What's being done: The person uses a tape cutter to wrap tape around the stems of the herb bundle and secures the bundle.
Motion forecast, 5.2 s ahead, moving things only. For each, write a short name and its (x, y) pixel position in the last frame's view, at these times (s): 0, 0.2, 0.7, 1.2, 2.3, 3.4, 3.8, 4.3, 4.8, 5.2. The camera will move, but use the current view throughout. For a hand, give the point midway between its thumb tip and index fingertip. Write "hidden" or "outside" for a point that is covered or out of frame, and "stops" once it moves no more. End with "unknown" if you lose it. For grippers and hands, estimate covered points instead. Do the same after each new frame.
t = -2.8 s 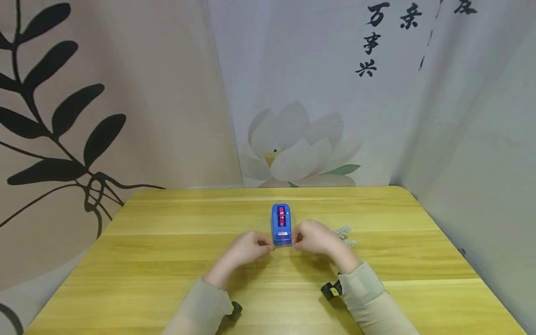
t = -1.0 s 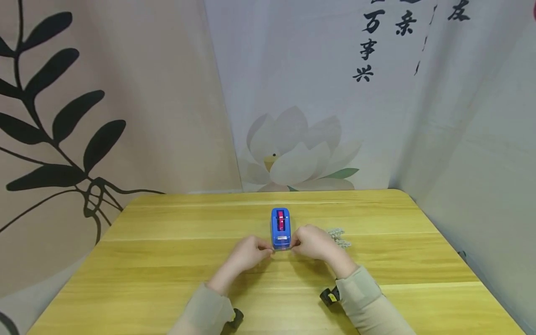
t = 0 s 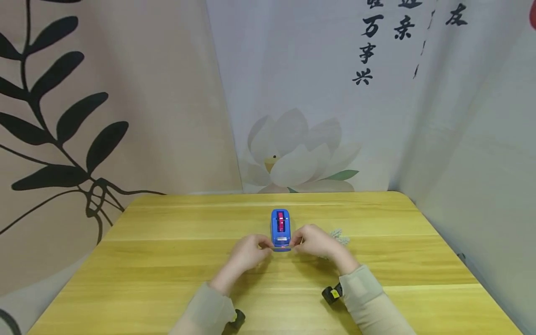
left hand: (267, 250) (267, 249) (266, 250) (266, 250) (267, 253) (272, 220) (273, 221) (273, 221) (272, 221) (269, 226)
right hand: (288, 248) (287, 249) (284, 251) (284, 249) (278, 250) stops

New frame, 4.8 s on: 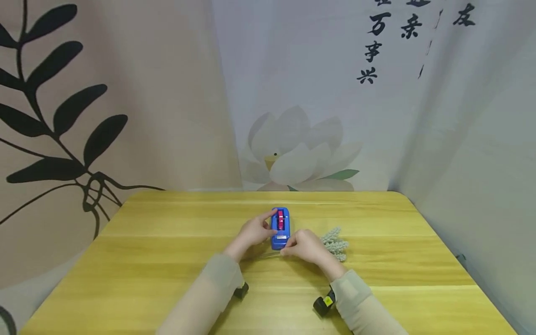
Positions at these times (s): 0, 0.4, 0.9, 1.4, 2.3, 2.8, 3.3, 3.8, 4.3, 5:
dried herb bundle: (330, 246) (330, 244) (338, 237) (343, 233) (340, 232) stops
left hand: (272, 220) (269, 224) (266, 234) (271, 236) (266, 233) stops
right hand: (278, 253) (277, 252) (283, 240) (288, 237) (286, 234) stops

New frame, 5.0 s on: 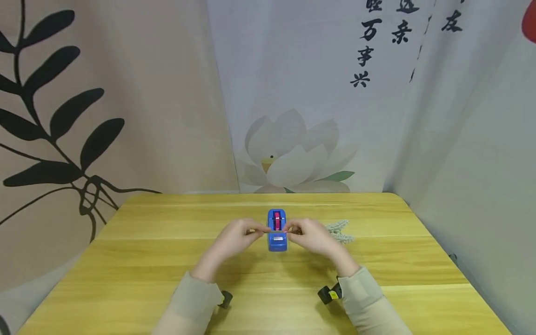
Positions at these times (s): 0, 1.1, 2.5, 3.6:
dried herb bundle: (333, 232) (318, 243) (313, 261) (314, 265)
left hand: (262, 232) (260, 241) (241, 263) (236, 263)
right hand: (281, 234) (304, 246) (302, 263) (299, 255)

